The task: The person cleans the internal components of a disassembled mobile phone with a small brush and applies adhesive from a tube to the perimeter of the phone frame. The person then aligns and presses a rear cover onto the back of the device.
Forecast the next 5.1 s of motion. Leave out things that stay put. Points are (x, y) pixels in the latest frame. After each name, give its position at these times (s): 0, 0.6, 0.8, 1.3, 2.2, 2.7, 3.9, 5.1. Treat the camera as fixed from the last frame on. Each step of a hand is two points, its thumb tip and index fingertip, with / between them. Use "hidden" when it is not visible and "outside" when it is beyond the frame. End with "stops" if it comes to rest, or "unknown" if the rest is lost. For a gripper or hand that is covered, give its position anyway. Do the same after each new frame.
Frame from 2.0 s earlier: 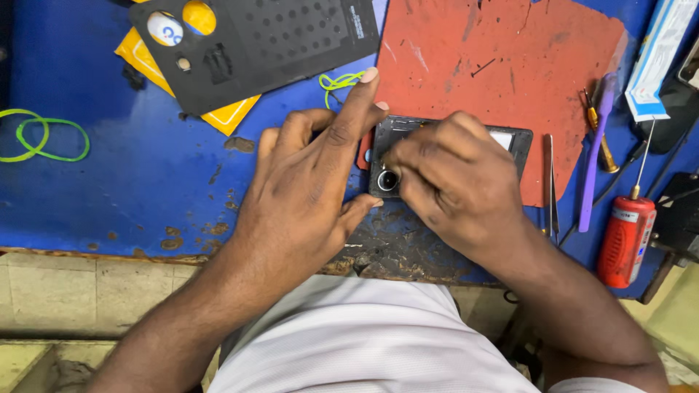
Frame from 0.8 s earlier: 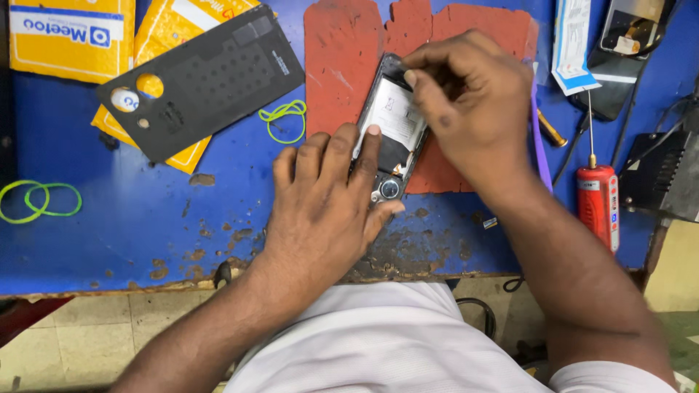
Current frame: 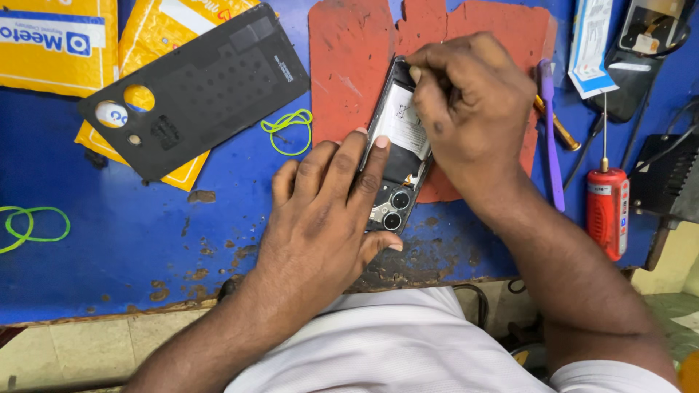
small metal scraper blade: (403, 62) (395, 88) (394, 83) (394, 90) (388, 111) (372, 135) (360, 158) (356, 179)
left hand: (404, 243)/(377, 146) (398, 245)/(377, 147) (398, 247)/(377, 149) (399, 246)/(376, 146) (394, 244)/(376, 148) (375, 225)/(351, 127) (369, 223)/(340, 123) (360, 226)/(340, 125)
right hand: (419, 70)/(416, 64) (411, 97)/(409, 86) (414, 91)/(411, 85) (411, 93)/(407, 85) (401, 116)/(401, 111) (386, 145)/(386, 135) (374, 168)/(373, 155) (370, 187)/(366, 177)

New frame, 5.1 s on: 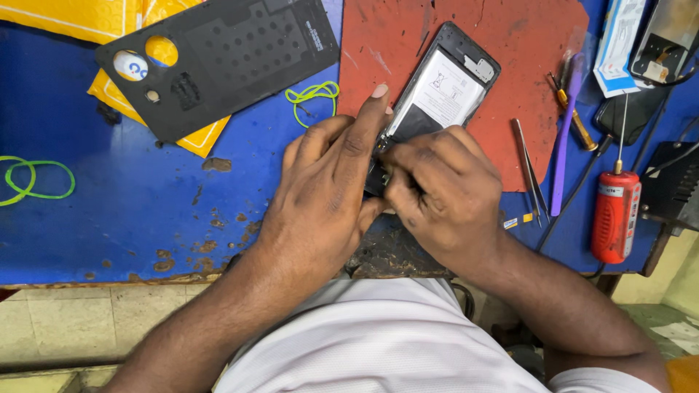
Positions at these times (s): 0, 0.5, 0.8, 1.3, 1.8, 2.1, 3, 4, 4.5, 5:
opened black smartphone: (426, 116) (428, 116) (428, 114) (428, 111) (427, 115) (432, 118) (453, 170) (436, 164) stops
small metal scraper blade: (381, 156) (379, 167) hidden hidden hidden (441, 151) (390, 143) hidden hidden hidden
left hand: (378, 206)/(378, 93) (375, 206)/(376, 94) (369, 204)/(378, 93) (366, 203)/(376, 93) (375, 205)/(377, 91) (409, 234)/(386, 103) (380, 206)/(398, 87) (361, 196)/(375, 77) (358, 191)/(376, 79) (356, 193)/(376, 80)
right hand: (394, 166)/(393, 154) (393, 171)/(393, 160) (388, 176)/(391, 165) (385, 173)/(388, 158) (386, 208)/(373, 182) (456, 153)/(453, 144) (406, 151)/(400, 134) (387, 197)/(376, 183) (386, 200)/(376, 183) (394, 209)/(372, 185)

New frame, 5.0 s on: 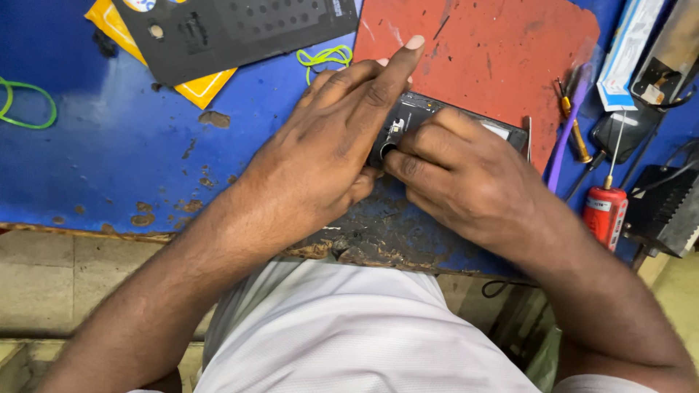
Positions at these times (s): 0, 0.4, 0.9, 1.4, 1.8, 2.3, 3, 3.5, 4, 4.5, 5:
opened black smartphone: (450, 140) (449, 141) (447, 143) (445, 149) (461, 112) (449, 125) (458, 105) (479, 132) (476, 131) (472, 126) (472, 127)
small metal scraper blade: hidden hidden hidden (487, 149) (452, 178) (503, 145) (563, 145) (458, 139) (442, 138) (429, 155) (437, 140)
left hand: (364, 170)/(408, 45) (363, 165)/(411, 45) (368, 170)/(410, 49) (374, 184)/(413, 64) (401, 196)/(403, 103) (415, 207)/(439, 170) (423, 163)/(464, 45) (420, 201)/(434, 133) (393, 204)/(429, 163) stops
right hand: (402, 187)/(386, 158) (416, 193)/(394, 162) (430, 198)/(404, 164) (504, 154)/(506, 141) (470, 187)/(473, 176) (520, 147)/(517, 139) (571, 153)/(585, 143) (471, 150)/(476, 136) (448, 145)/(458, 132) (434, 159)/(441, 146) (445, 144)/(450, 135)

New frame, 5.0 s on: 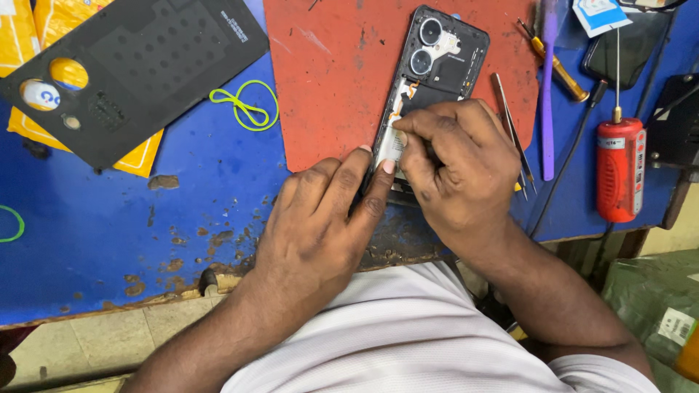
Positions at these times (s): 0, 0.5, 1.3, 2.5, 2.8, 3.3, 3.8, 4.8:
opened black smartphone: (427, 106) (425, 105) (427, 104) (429, 107) (431, 105) (429, 104) (428, 106) (402, 149)
small metal scraper blade: (394, 130) (393, 145) (387, 152) (378, 172) (388, 154) (381, 173) (394, 164) (423, 143)
left hand: (361, 210)/(385, 163) (361, 213)/(384, 162) (360, 214)/(386, 165) (376, 207)/(374, 124) (382, 206)/(375, 124) (376, 200)/(373, 125) (371, 198)/(372, 121) (360, 209)/(371, 102)
right hand: (406, 131)/(406, 122) (403, 143)/(401, 129) (399, 155)/(399, 141) (394, 179)/(394, 163) (400, 156)/(401, 146) (392, 177)/(394, 167) (389, 187)/(386, 176) (449, 149)/(435, 133)

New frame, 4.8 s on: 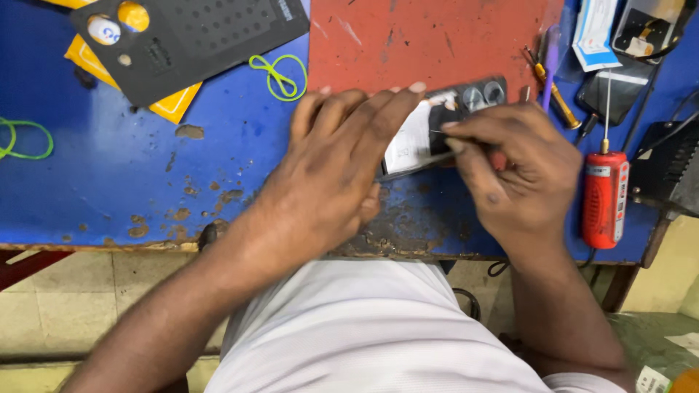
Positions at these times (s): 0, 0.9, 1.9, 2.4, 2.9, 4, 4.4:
opened black smartphone: (424, 131) (433, 128) (433, 128) (433, 127) (435, 127) (397, 132) (455, 145)
small metal scraper blade: (441, 132) (371, 103) (371, 113) (372, 128) (369, 145) (489, 166) hidden
left hand: (375, 188)/(408, 80) (371, 178)/(354, 52) (368, 177)/(358, 53) (370, 176)/(359, 52) (368, 176)/(362, 55) (325, 177)/(331, 111) (323, 112)/(335, 83)
right hand: (463, 141)/(454, 123) (393, 108)/(389, 99) (390, 120)/(383, 104) (388, 131)/(382, 121) (389, 149)/(381, 135) (505, 175)/(509, 162) (570, 152)/(592, 130)

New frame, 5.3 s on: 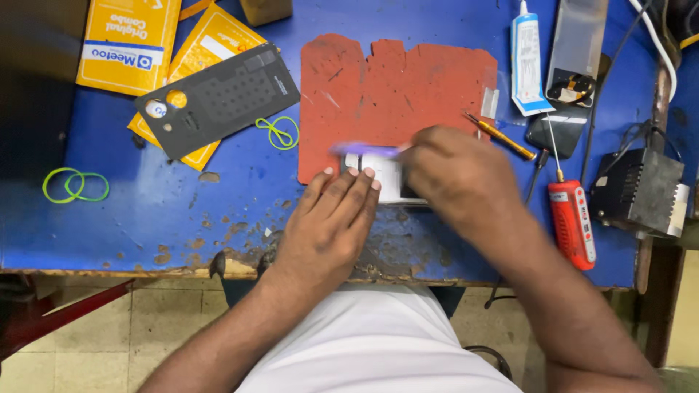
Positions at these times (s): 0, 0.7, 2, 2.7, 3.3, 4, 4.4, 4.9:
opened black smartphone: (402, 177) (395, 173) (401, 172) (400, 171) (388, 164) (389, 168) (390, 170) (391, 174)
purple toothbrush: (395, 152) (387, 171) (511, 207) (520, 204) (492, 177) (496, 152) (478, 142) (445, 139)
left hand: (360, 218)/(371, 181) (350, 210)/(338, 115) (345, 205)/(349, 122) (302, 177)/(328, 146) (378, 202)/(396, 181) (377, 206)/(392, 186) (379, 208)/(393, 188) (372, 205)/(398, 171)
right hand: (409, 171)/(408, 161) (396, 181)/(402, 175) (512, 224)/(522, 217) (509, 218)/(517, 211) (496, 196)/(502, 187) (500, 162)/(507, 159) (486, 159)/(491, 149) (450, 152)/(456, 143)

